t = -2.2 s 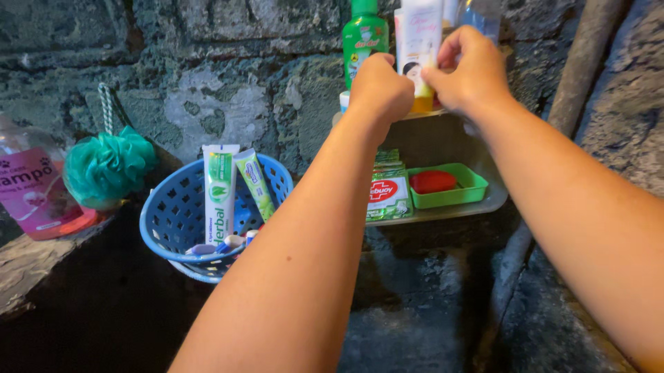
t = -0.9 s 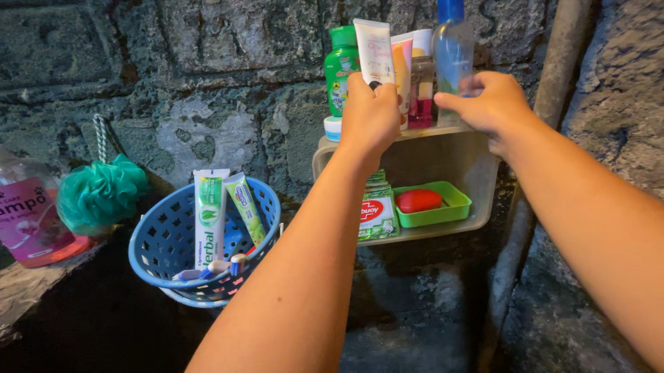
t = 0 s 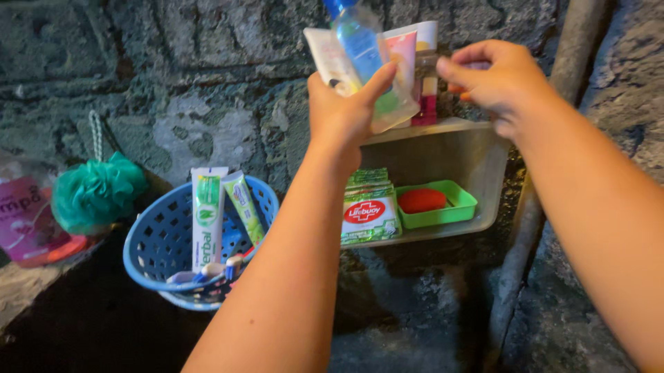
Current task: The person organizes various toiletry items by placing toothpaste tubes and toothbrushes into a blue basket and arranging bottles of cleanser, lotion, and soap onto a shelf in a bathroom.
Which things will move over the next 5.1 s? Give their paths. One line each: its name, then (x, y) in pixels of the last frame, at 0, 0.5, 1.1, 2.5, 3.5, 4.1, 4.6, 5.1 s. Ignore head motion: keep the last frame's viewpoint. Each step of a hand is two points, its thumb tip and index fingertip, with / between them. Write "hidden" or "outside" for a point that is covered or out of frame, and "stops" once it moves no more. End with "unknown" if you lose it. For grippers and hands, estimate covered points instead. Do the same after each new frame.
white and yellow face cream tube: (334, 70) (330, 73) (323, 74) (325, 79) (320, 88) (318, 92) stops
clear bottle with blue cap: (370, 64) (365, 67) (354, 67) (359, 73) (354, 83) (352, 88) stops
small pink liquid bottle with white cap: (425, 81) (427, 80) (452, 78) (445, 81) (436, 103) stops
pink face mask tube: (403, 64) (403, 64) (403, 64) (403, 64) (397, 82) (397, 82) (389, 83) (390, 82)
left hand: (394, 66)/(352, 64) (383, 72)/(346, 74) (372, 77)/(336, 76) (375, 79)/(340, 77) (371, 90)/(337, 83) (368, 97)/(330, 90) stops
right hand: (440, 71)/(448, 64) (420, 100)/(433, 81) (461, 87)/(462, 77) (447, 90)/(452, 79) (408, 72)/(407, 68) (412, 72)/(412, 68) (405, 79)/(408, 65) (399, 99)/(423, 90)

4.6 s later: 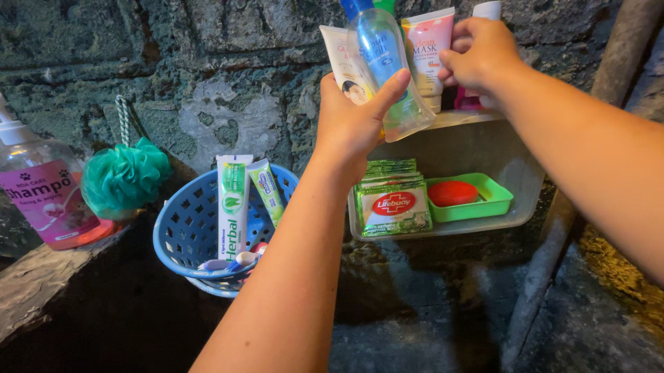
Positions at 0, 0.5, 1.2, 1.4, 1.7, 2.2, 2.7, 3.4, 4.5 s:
white and yellow face cream tube: (347, 72) (345, 71) (348, 56) (370, 48) (359, 49) (344, 56) (333, 60) (334, 57) (536, 159)
clear bottle with blue cap: (387, 67) (385, 68) (388, 58) (414, 55) (483, 34) (497, 47) (494, 46) (491, 46) (511, 54)
left hand: (406, 77)/(364, 68) (404, 75)/(363, 66) (420, 83)/(359, 59) (440, 94)/(370, 50) (424, 68)/(364, 52) (400, 69)/(353, 60) (387, 70)/(342, 64) (358, 64)/(348, 65) (488, 146)/(537, 166)
right hand: (442, 55)/(446, 40) (434, 79)/(462, 68) (419, 42)/(410, 69) (420, 54)/(408, 60) (493, 7)/(490, 17) (500, 47)/(507, 38) (495, 51)/(502, 37) (484, 61)/(497, 62) (551, 102)/(525, 119)

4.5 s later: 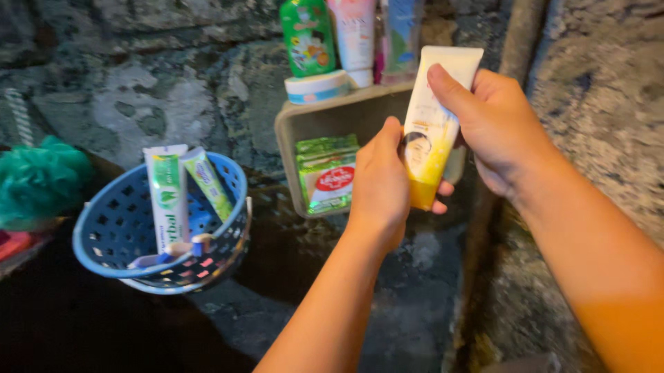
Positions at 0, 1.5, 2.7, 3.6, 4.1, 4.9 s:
white and yellow face cream tube: (436, 126) outside outside hidden hidden hidden
left hand: (393, 118)/(438, 132) outside outside outside outside unknown
right hand: (439, 73)/(425, 91) outside outside outside outside unknown

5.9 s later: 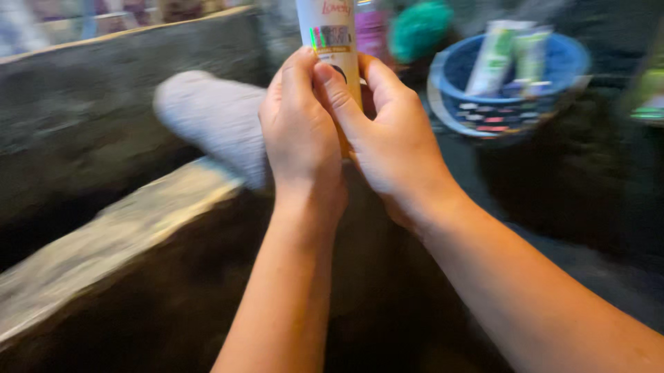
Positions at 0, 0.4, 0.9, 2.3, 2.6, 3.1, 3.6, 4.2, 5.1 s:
white and yellow face cream tube: (334, 47) (602, 48) outside outside outside outside outside outside outside
left hand: (300, 52)/(333, 53) (613, 41)/(613, 42) outside outside outside outside outside outside outside
right hand: (331, 70)/(320, 60) (653, 58)/(605, 71) outside outside outside outside outside outside outside

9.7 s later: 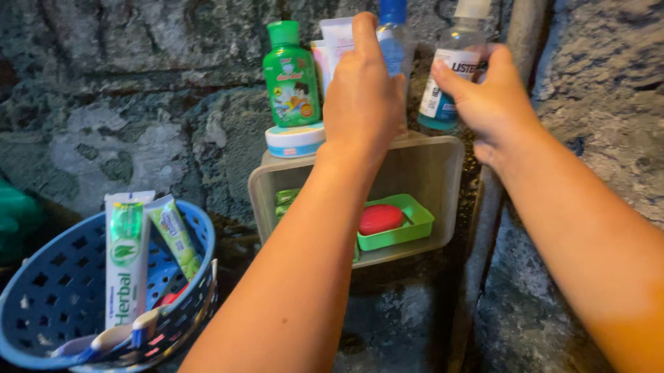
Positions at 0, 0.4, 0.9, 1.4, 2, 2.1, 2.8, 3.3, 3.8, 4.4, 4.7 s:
clear bottle with blue cap: (393, 54) (396, 48) (405, 49) (415, 31) (410, 138) (413, 155) (471, 218) (594, 345) outside outside outside
Listerine mouthwash bottle: (454, 68) (449, 70) (445, 74) (451, 71) (382, 82) (385, 84) (387, 86) (387, 86) hidden hidden hidden
left hand: (398, 79)/(369, 21) (409, 94)/(368, 42) (412, 99)/(374, 54) (425, 73)/(388, 62) (431, 172)/(390, 156) (433, 191)/(395, 172) (486, 257)/(450, 226) outside/(589, 362) outside outside outside
right hand: (436, 66)/(464, 51) (432, 70)/(459, 57) (428, 79)/(445, 66) (442, 85)/(448, 65) (393, 95)/(397, 73) (399, 92)/(400, 73) (493, 76)/(472, 97) (616, 289)/(599, 269) outside outside outside

